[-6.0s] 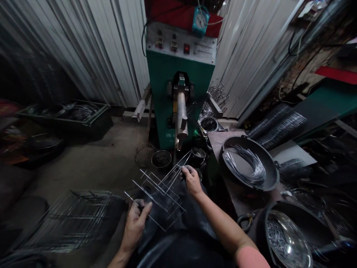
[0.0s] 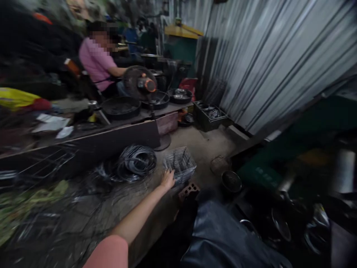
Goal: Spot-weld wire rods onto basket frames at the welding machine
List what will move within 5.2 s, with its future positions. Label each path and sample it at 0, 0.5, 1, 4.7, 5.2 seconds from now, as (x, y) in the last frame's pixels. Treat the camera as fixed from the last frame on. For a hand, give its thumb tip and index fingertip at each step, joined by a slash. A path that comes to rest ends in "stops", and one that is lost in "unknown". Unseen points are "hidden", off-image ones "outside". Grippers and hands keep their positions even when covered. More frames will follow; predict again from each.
wire basket frame: (178, 162) (180, 164) (194, 161) hidden hidden
left hand: (175, 178)/(175, 171) (177, 180)/(178, 181) (187, 157)/(190, 156) unknown

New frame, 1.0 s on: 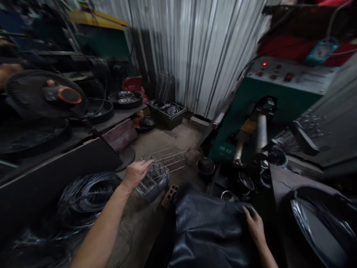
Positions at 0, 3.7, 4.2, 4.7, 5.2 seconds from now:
wire basket frame: (158, 166) hidden hidden hidden (222, 174)
pair of curved wire rods: hidden hidden outside outside (267, 191)
right hand: (243, 206)/(242, 205) outside/(354, 263) outside/(350, 239) outside (290, 196)/(286, 194)

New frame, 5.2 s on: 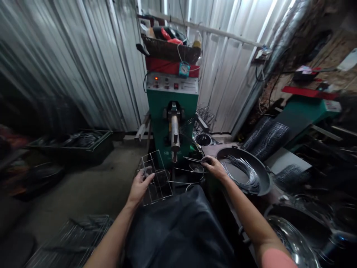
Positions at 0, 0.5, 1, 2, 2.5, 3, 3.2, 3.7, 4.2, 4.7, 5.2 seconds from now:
wire basket frame: (155, 178) (162, 176) (167, 174) (167, 174) (168, 177) (166, 174) (168, 173) stops
pair of curved wire rods: (191, 168) (184, 173) (184, 168) (184, 167) (189, 169) (194, 170) (189, 164) (184, 163) stops
left hand: (155, 173)/(152, 168) (161, 171)/(160, 167) (166, 166)/(164, 162) (166, 165)/(165, 162) (167, 165)/(165, 162) (165, 165)/(163, 161) (166, 164)/(163, 161) (166, 165)/(163, 161) (165, 163)/(163, 160) stops
right hand: (201, 163)/(201, 163) (188, 168)/(186, 168) (188, 164)/(185, 164) (189, 162)/(186, 162) (200, 164)/(195, 161) (207, 167)/(205, 167) (195, 165)/(194, 166) (187, 165)/(185, 164) stops

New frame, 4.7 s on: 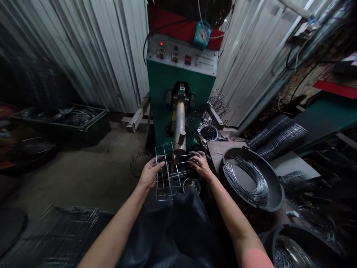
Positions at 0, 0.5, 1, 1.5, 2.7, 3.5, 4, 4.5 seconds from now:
wire basket frame: (168, 174) (167, 174) (160, 188) (132, 234) (164, 217) (171, 182) (172, 180) (172, 179)
pair of curved wire rods: (186, 162) (187, 163) (184, 175) (184, 169) (196, 192) (191, 162) stops
left hand: (166, 163)/(163, 156) (165, 165)/(164, 158) (157, 185)/(155, 173) (102, 217)/(97, 226) (156, 222)/(151, 211) (167, 179)/(164, 174) (168, 174)/(166, 171) (169, 175)/(165, 171)
right hand: (190, 161)/(189, 162) (190, 164)/(189, 165) (187, 179)/(187, 179) (216, 209)/(205, 183) (189, 194)/(187, 189) (188, 159)/(190, 158) (188, 155)/(190, 157) (187, 156)/(189, 157)

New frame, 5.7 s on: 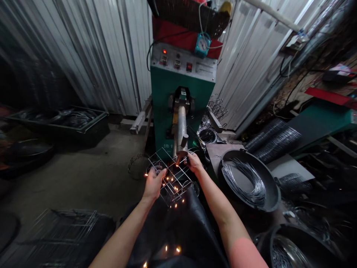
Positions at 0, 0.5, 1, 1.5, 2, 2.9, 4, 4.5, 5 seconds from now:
wire basket frame: (170, 176) (170, 175) (173, 180) (172, 179) (150, 234) (175, 263) outside (172, 254) (174, 251)
pair of curved wire rods: (187, 157) (187, 157) (191, 165) (191, 165) (186, 173) (180, 162) (176, 173) (177, 166) (177, 164)
left hand: (166, 168)/(161, 167) (166, 168)/(162, 167) (171, 176)/(166, 174) (170, 178)/(166, 176) (119, 222)/(118, 216) (154, 171)/(161, 162) (167, 184)/(170, 178) (166, 170)/(172, 167) (164, 169)/(170, 167)
right hand: (183, 152)/(185, 154) (184, 152)/(186, 155) (190, 160)/(191, 162) (190, 160)/(190, 163) (214, 186)/(209, 177) (191, 166)/(191, 167) (188, 178)/(182, 172) (189, 172)/(184, 167) (187, 169)/(183, 166)

